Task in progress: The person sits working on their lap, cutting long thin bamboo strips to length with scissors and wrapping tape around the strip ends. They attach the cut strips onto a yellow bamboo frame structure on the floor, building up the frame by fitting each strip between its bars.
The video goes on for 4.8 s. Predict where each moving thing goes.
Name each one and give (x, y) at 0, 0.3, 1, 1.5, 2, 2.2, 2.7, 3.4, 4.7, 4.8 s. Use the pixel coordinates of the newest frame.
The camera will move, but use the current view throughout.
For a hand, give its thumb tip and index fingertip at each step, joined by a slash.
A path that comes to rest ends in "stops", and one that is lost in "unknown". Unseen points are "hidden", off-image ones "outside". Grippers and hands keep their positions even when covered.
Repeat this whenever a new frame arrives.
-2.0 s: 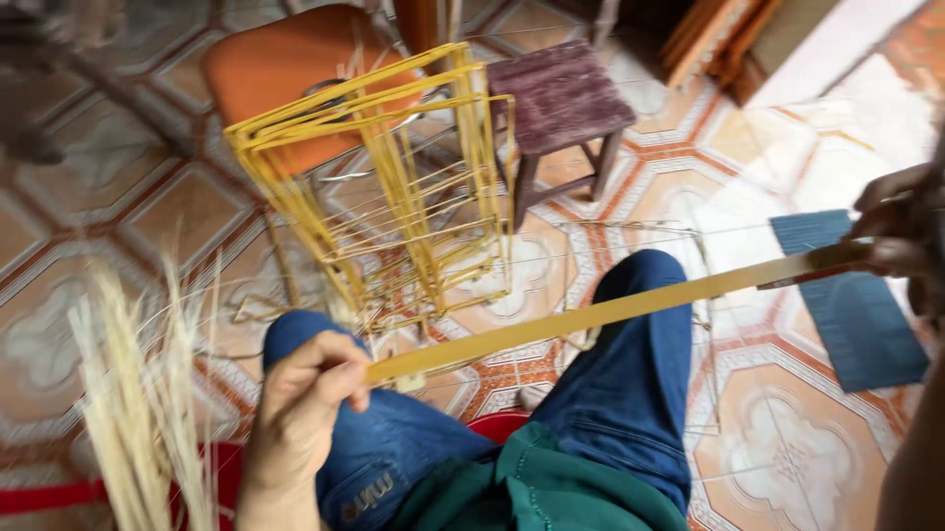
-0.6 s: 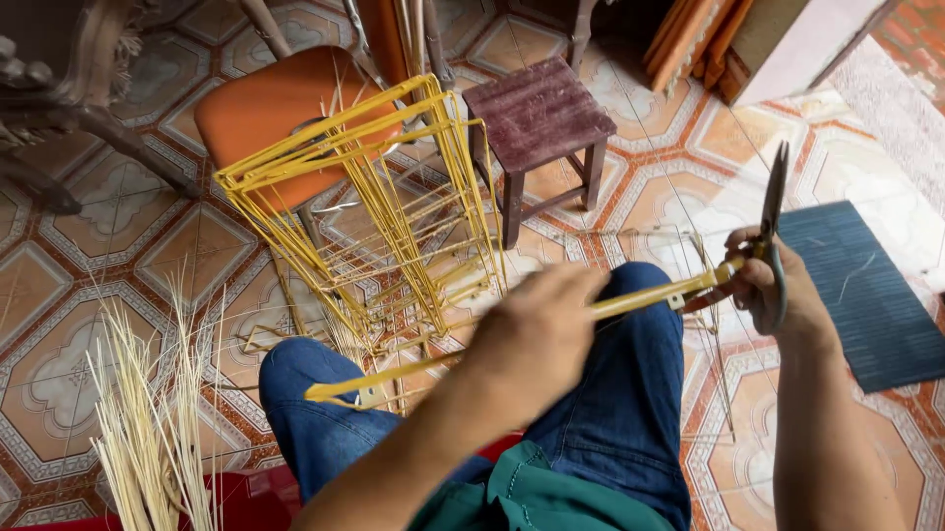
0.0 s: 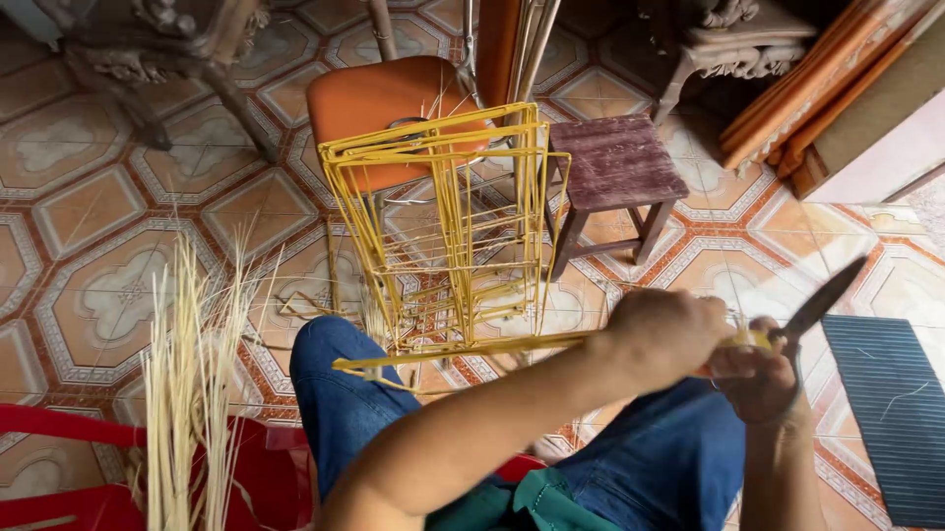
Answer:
roll of yellow tape: (743, 351) (527, 323) (372, 345) (347, 346) (796, 317) (885, 344) (835, 361) (796, 377) (837, 352) (848, 341)
large metal scissors: (793, 327) (609, 273) (432, 289) (409, 276) (840, 307) outside (916, 331) (874, 352) (903, 341) outside
yellow-taped rectangular frame: (524, 358) (505, 352) (544, 378) (523, 381) (532, 359) (486, 363) (488, 355) (521, 354) (484, 348) (498, 329)
left hand: (740, 356)/(710, 330) (457, 301)/(461, 324) (312, 333)/(339, 345) (283, 346)/(314, 344) (277, 338)/(296, 330) (246, 344)/(267, 342) (236, 340)/(243, 346) (423, 334)/(427, 320) (816, 323)/(779, 323) (828, 311)/(788, 315)
right hand: (776, 356)/(755, 345) (595, 325)/(579, 285) (409, 342)/(410, 322) (390, 331)/(382, 299) (773, 314)/(769, 293) (880, 332)/(885, 307) (858, 348)/(868, 331) (829, 363)/(829, 359) (864, 354)/(849, 342) (919, 353)/(880, 334)

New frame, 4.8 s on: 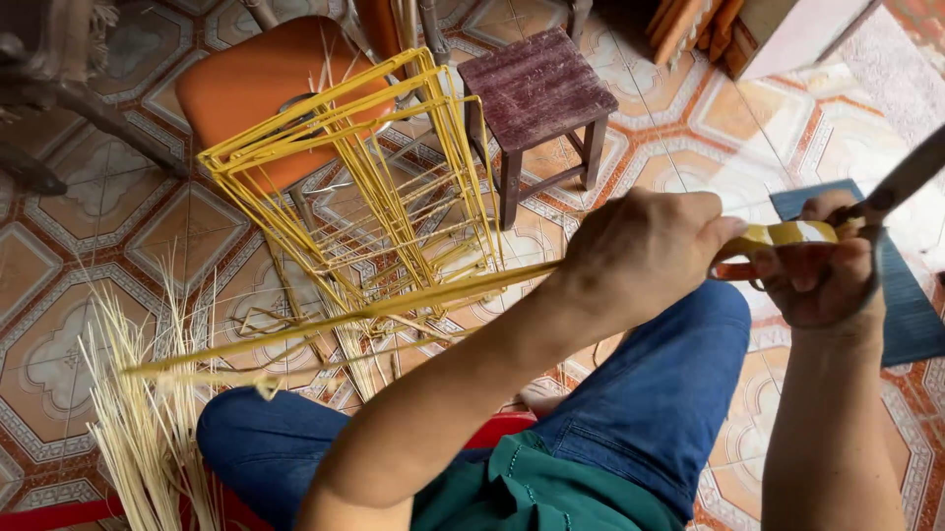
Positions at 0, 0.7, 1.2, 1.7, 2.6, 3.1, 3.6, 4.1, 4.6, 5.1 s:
roll of yellow tape: (775, 249) (386, 348) (556, 331) (705, 297) (718, 282) (660, 284) (646, 264) (660, 260) (628, 208) (253, 84)
large metal scissors: (871, 211) (434, 269) (608, 272) (701, 232) (755, 210) (712, 230) (659, 302) (616, 361) (626, 358) (510, 348)
yellow-taped rectangular frame: (428, 324) (508, 357) (461, 382) (487, 365) (479, 356) (484, 350) (471, 350) (474, 342) (473, 350) (495, 345)
left hand: (739, 231)/(705, 242) (321, 385)/(341, 383) (317, 406)/(323, 402) (323, 394)/(327, 398) (499, 347)/(473, 337) (605, 308)/(638, 274) (603, 302)/(621, 274) (613, 304)/(620, 281) (611, 252)/(608, 239) (315, 167)/(307, 149)
right hand: (842, 248)/(804, 235) (420, 327)/(411, 299) (598, 324)/(572, 284) (694, 265)/(694, 260) (736, 270)/(731, 241) (689, 294)/(686, 243) unknown

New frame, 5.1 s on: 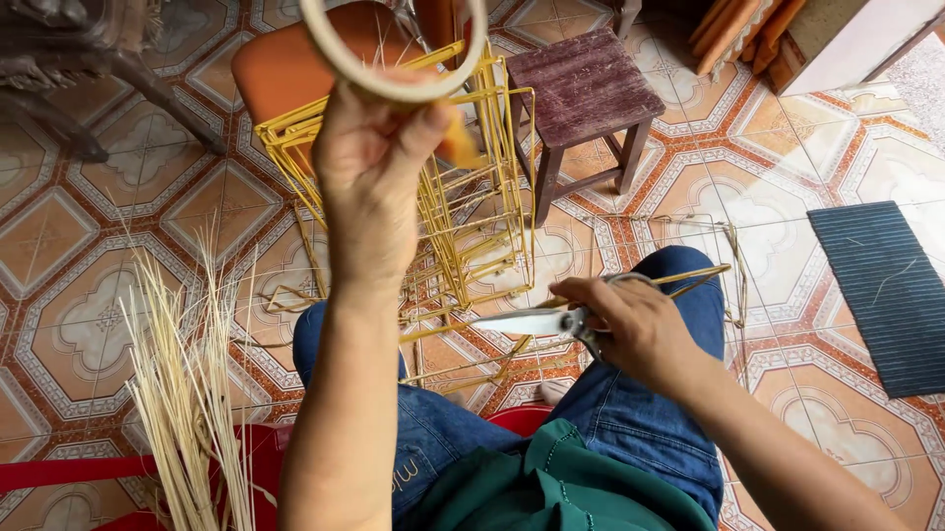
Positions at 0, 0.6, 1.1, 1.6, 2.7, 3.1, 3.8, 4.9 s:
roll of yellow tape: (393, 27) (174, 314) (343, 343) (449, 351) (439, 395) (442, 389) (257, 318) (191, 351)
large metal scissors: (573, 320) (512, 249) (423, 203) (436, 119) (655, 329) (687, 314) hidden (473, 228)
yellow-taped rectangular frame: (539, 324) (538, 281) (466, 238) (419, 192) (397, 190) stops
bare thin rectangular frame: (657, 310) (657, 310) (657, 310) (657, 310) (700, 325) (736, 303) (663, 187) (427, 221)
left hand: (438, 115)/(429, 97) (258, 351)/(231, 350) (376, 382)/(363, 371) (463, 383)/(458, 372) (444, 415)/(440, 399) (444, 418)/(441, 404) (302, 362)/(290, 346) (231, 343)/(216, 340)
right hand: (593, 320)/(572, 281) (536, 254)/(509, 231) (443, 202)/(429, 191) (455, 148)/(435, 111) (646, 343)/(660, 337) (669, 318)/(684, 318) (739, 251)/(758, 229) (473, 228)/(470, 213)

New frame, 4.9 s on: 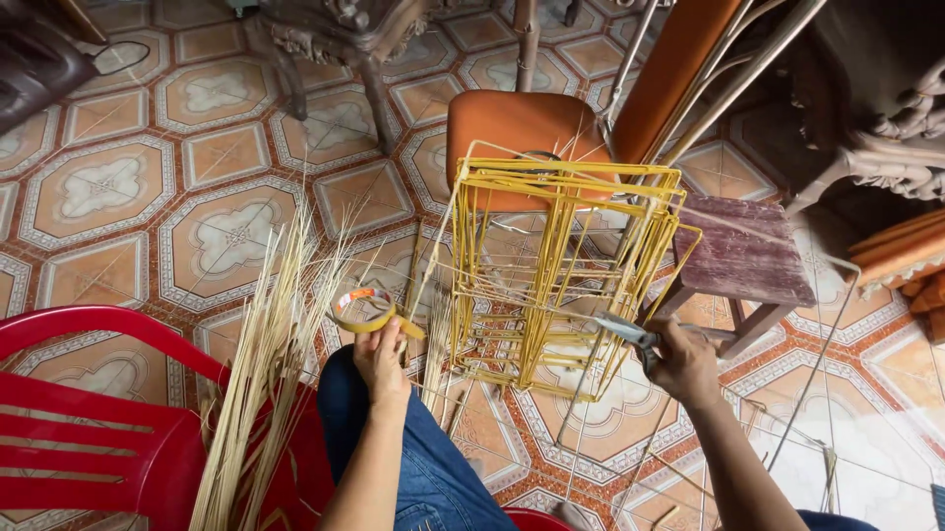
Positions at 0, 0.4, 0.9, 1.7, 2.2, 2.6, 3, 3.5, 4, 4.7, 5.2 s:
roll of yellow tape: (363, 308) (398, 315) (407, 306) (423, 304) (541, 359) (486, 300) (467, 279) (472, 283) (780, 397) (790, 420) (780, 418)
large metal scissors: (644, 339) (650, 341) (645, 334) (647, 333) (583, 323) (532, 290) (500, 265) (504, 267) (830, 373) (809, 391) (804, 390)
bare thin rectangular frame: (620, 317) (625, 322) (622, 315) (597, 326) (570, 307) (584, 291) (596, 296) (594, 309) (583, 324) (588, 328) (591, 335)
left hand: (393, 319)/(383, 309) (427, 334)/(417, 328) (436, 330)/(427, 325) (441, 344)/(432, 331) (500, 391)/(518, 359) (440, 277)/(454, 267) (425, 262)/(440, 252) (441, 273)/(437, 268) (426, 274)/(420, 269) (432, 270)/(422, 262) (508, 303)/(518, 297)
right hand: (643, 338)/(649, 326) (641, 349)/(655, 332) (635, 351)/(651, 335) (637, 351)/(653, 338) (557, 350)/(561, 313) (505, 311)/(506, 286) (478, 283)/(479, 269) (487, 282)/(488, 268) (797, 397)/(796, 368) (777, 406)/(814, 404) (773, 405)/(797, 404)

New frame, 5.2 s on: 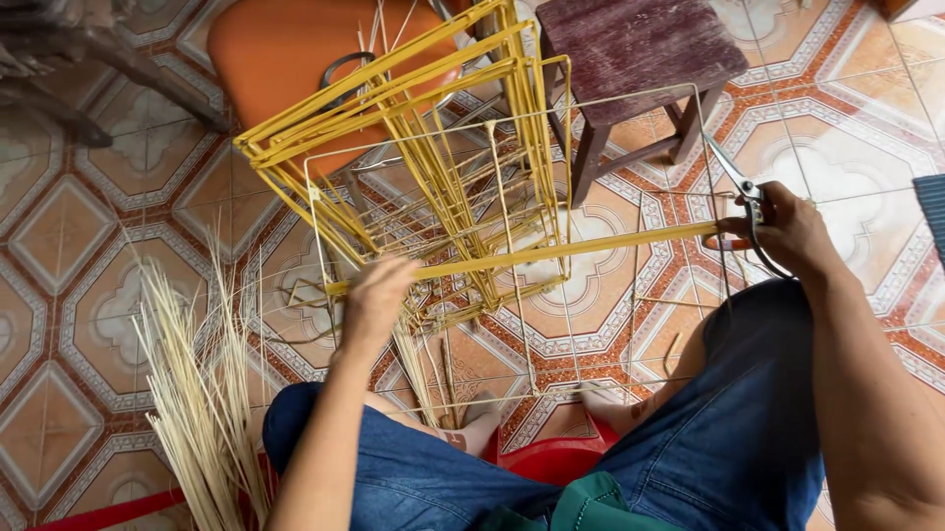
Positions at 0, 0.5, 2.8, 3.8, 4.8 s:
roll of yellow tape: (735, 233) (733, 239) (719, 249) (671, 326) (585, 448)
large metal scissors: (749, 193) (748, 199) outside (728, 239) (649, 428)
bare thin rectangular frame: (509, 263) (511, 258) (463, 340) (515, 430) (499, 432)
left hand: (408, 278)/(414, 266) (516, 265)/(511, 230) (597, 425)/(618, 395) outside/(490, 517) (524, 435)/(531, 422)
right hand: (724, 225)/(747, 209) (722, 228)/(738, 218) (815, 241)/(768, 149) (870, 363)/(796, 277) (627, 490)/(620, 442)

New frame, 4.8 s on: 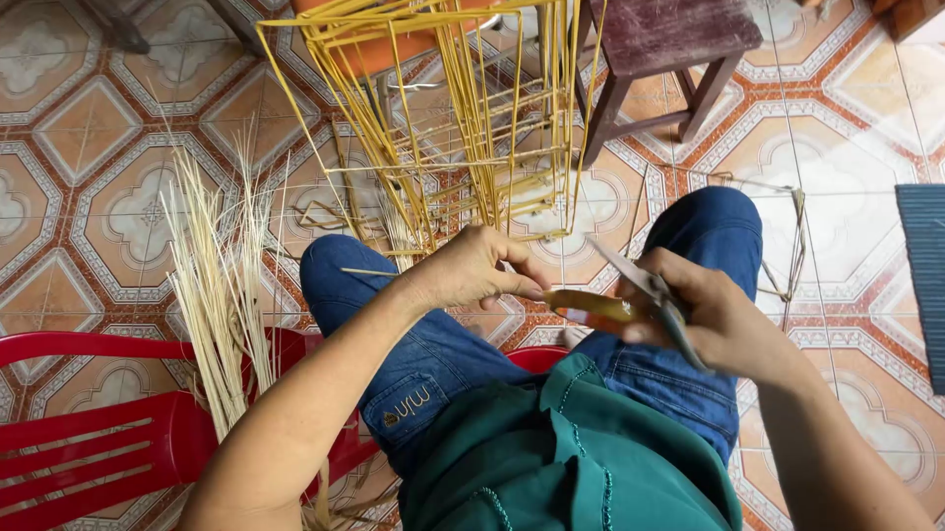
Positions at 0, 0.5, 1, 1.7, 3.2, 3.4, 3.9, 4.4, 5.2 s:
roll of yellow tape: (594, 308) (827, 332) (823, 326) (789, 321) (430, 202) (437, 223) (429, 249) (428, 257) (912, 239)
large metal scissors: (654, 289) (887, 319) (893, 315) (847, 308) (473, 147) (482, 156) (445, 187) (469, 196) outside
bare thin rectangular frame: (517, 292) (527, 285) (530, 280) (530, 281) (521, 261) (535, 247) (581, 278) (601, 256) (562, 257)
left hand: (539, 296)/(546, 289) (531, 290)/(536, 282) (532, 290)/(530, 278) (533, 293)/(532, 284) (333, 184)/(340, 197) (340, 202)/(347, 214) (320, 245)/(337, 261) (339, 249)/(352, 253) (315, 251)/(329, 251)
right hand: (627, 343)/(626, 303) (839, 337)/(853, 311) (832, 332)/(845, 306) (796, 324)/(813, 299) (446, 182)/(444, 165) (450, 193)/(448, 175) (428, 233)/(425, 213) (450, 245)/(444, 222) (920, 229)/(937, 206)

